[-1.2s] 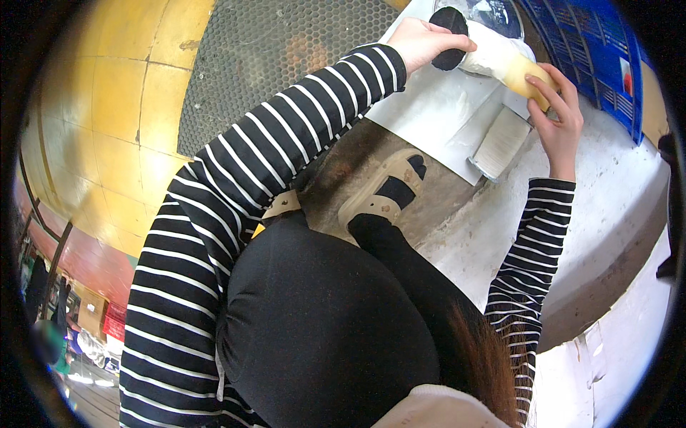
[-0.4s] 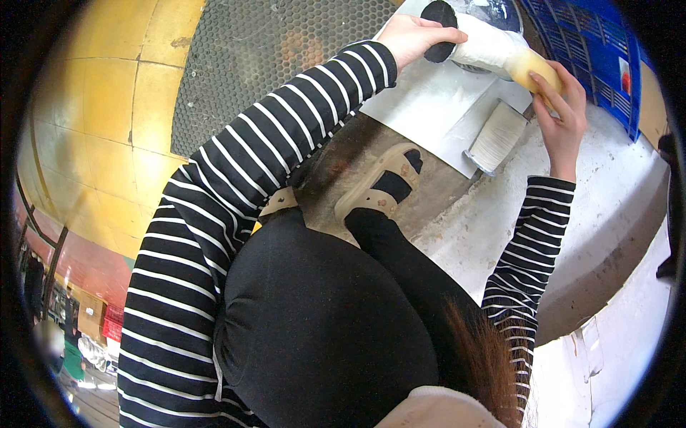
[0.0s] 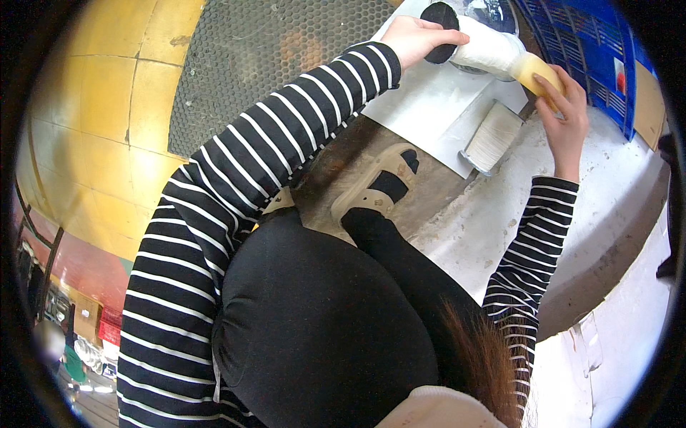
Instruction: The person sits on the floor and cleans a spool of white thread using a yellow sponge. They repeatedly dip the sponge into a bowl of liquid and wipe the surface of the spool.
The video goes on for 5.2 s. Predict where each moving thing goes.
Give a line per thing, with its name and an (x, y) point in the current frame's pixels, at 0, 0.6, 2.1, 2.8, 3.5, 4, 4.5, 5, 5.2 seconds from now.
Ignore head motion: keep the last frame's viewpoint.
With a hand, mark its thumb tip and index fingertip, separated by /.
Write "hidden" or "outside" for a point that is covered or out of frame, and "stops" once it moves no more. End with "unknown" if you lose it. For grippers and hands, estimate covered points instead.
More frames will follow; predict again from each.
spool of white thread: (480, 46) (476, 44) (463, 40) (447, 32) (450, 31) (454, 33) (449, 32) (449, 32) (459, 34)
yellow sponge: (537, 76) (517, 71) (510, 76) (493, 77) (498, 73) (506, 71) (513, 65) (517, 64) (469, 60)
left hand: (466, 43)/(454, 41) (453, 20)/(451, 38) (431, 44)/(417, 41) outside/(401, 26) outside/(405, 26) outside/(409, 29) outside/(404, 28) stops
right hand: (543, 99)/(538, 77) (517, 75)/(535, 70) (498, 77)/(526, 72) (486, 78)/(517, 76) (497, 76)/(509, 83) (507, 70)/(515, 78) (502, 63)/(521, 64) (502, 67)/(525, 61) (461, 67)/(488, 55)

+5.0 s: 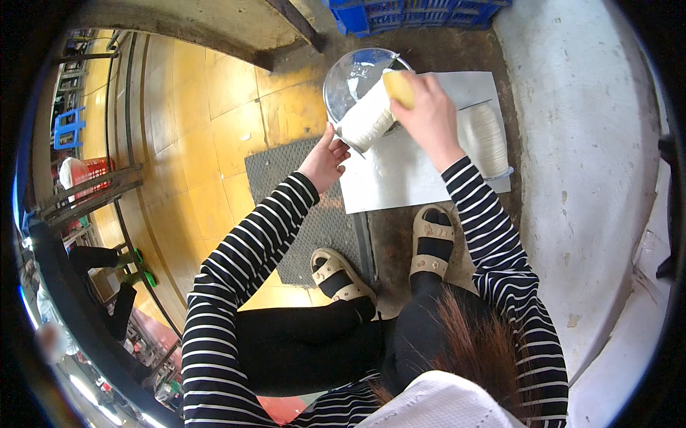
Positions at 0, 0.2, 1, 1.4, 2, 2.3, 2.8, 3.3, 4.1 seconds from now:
spool of white thread: (371, 113) (377, 107) (376, 113) (380, 108) (381, 105) (380, 110) (380, 111) (384, 109) (386, 109)
yellow sponge: (399, 90) (363, 136) (418, 95) (463, 78) (375, 128) (414, 93) (413, 99) (412, 114) (425, 104)
left hand: (326, 121)/(352, 139) (326, 123)/(351, 140) (332, 121)/(344, 141) (339, 121)/(345, 129) (349, 134)/(355, 139) (354, 137)/(360, 140) (353, 133)/(359, 139) (356, 133)/(361, 139) (342, 129)/(354, 143)
right hand: (394, 105)/(401, 80) (366, 144)/(368, 118) (416, 100)/(426, 79) (467, 84)/(478, 68) (379, 137)/(378, 110) (412, 105)/(415, 78) (409, 111)/(416, 85) (409, 122)/(420, 98) (424, 110)/(434, 88)

